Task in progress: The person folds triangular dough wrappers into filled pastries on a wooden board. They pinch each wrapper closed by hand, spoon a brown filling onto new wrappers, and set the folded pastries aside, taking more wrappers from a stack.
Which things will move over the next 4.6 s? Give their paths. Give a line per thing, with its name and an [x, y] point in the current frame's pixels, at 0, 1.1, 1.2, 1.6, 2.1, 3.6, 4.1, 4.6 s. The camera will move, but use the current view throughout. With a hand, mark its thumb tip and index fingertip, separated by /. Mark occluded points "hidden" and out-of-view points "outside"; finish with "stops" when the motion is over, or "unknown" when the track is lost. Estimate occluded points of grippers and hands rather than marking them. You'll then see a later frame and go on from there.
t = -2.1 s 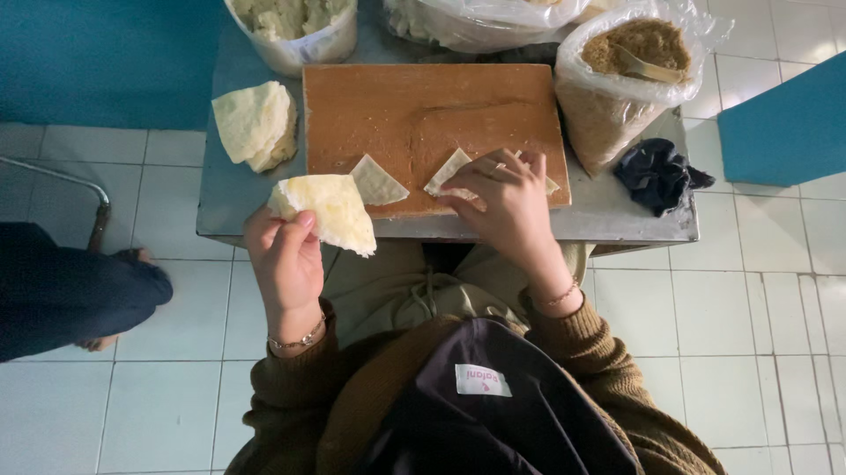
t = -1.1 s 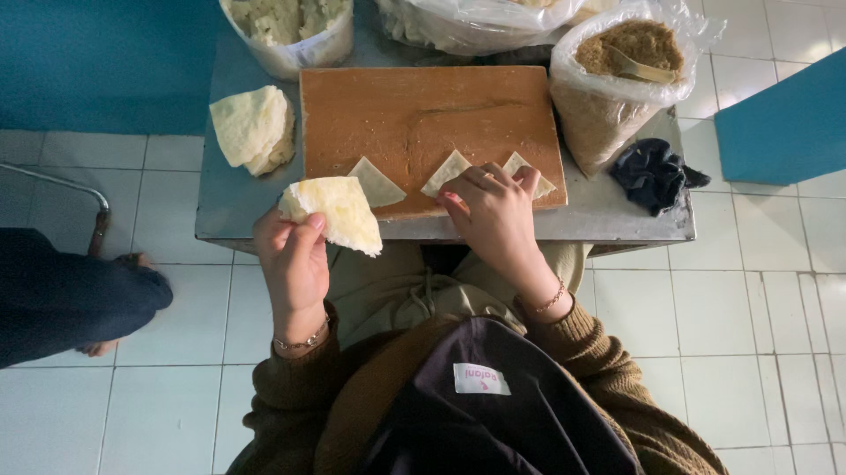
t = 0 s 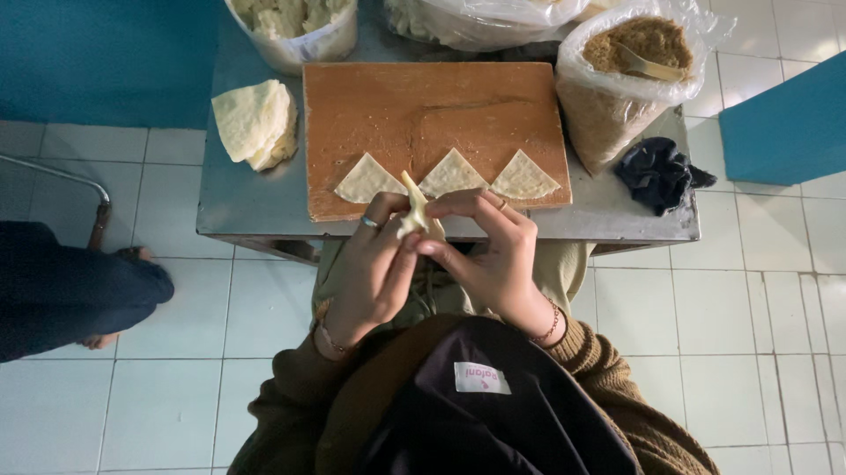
small stack of triangular dough wrappers: [416, 211] [424, 203] [426, 203] [431, 203] [432, 204] [376, 223] [269, 208] [293, 193]
triangular dough wrapper: hidden hidden hidden hidden hidden [452, 201] [374, 76] [349, 119]
left hand: [414, 237]/[424, 221] [421, 235]/[430, 213] [424, 236]/[428, 214] [432, 241]/[436, 219] [435, 244]/[435, 219] [347, 205]/[363, 201] [209, 209]/[210, 200] [244, 195]/[250, 173]
right hand: [419, 242]/[436, 209] [435, 240]/[443, 218] [438, 236]/[446, 219] [447, 228]/[449, 219] [451, 230]/[454, 226] [467, 183]/[499, 141] [402, 86]/[375, 35] [373, 98]/[358, 48]

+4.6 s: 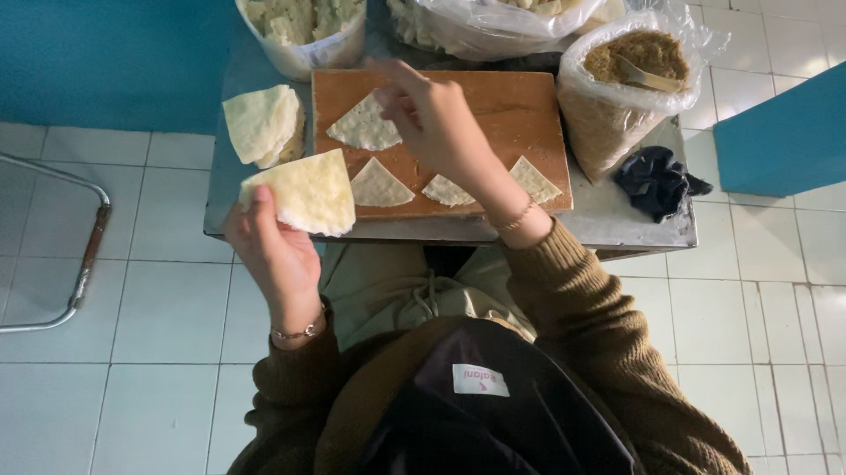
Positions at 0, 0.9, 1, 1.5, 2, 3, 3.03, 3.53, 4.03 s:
small stack of triangular dough wrappers: [307, 194] [388, 213] [382, 211] [329, 196] [357, 191] [396, 208] [393, 210] [364, 205] [331, 165]
triangular dough wrapper: hidden [418, 202] [433, 187] [515, 86] [440, 119] [449, 127] stops
triangular dough wrapper: hidden hidden hidden hidden hidden [427, 199] [435, 197] [568, 118] [526, 140]
left hand: [261, 195]/[266, 174] [368, 220]/[386, 218] [349, 211]/[365, 224] [272, 196]/[293, 182] [309, 200]/[326, 189] [392, 212]/[397, 210] [386, 211]/[392, 212] [332, 199]/[335, 192] [328, 169]/[298, 149]
right hand: [388, 104]/[375, 56] [436, 205]/[429, 208] [460, 179]/[452, 182] [528, 81]/[527, 79] [435, 145]/[437, 139] [445, 189]/[434, 195] [455, 183]/[441, 186] [593, 102]/[578, 97] [523, 164]/[520, 158]

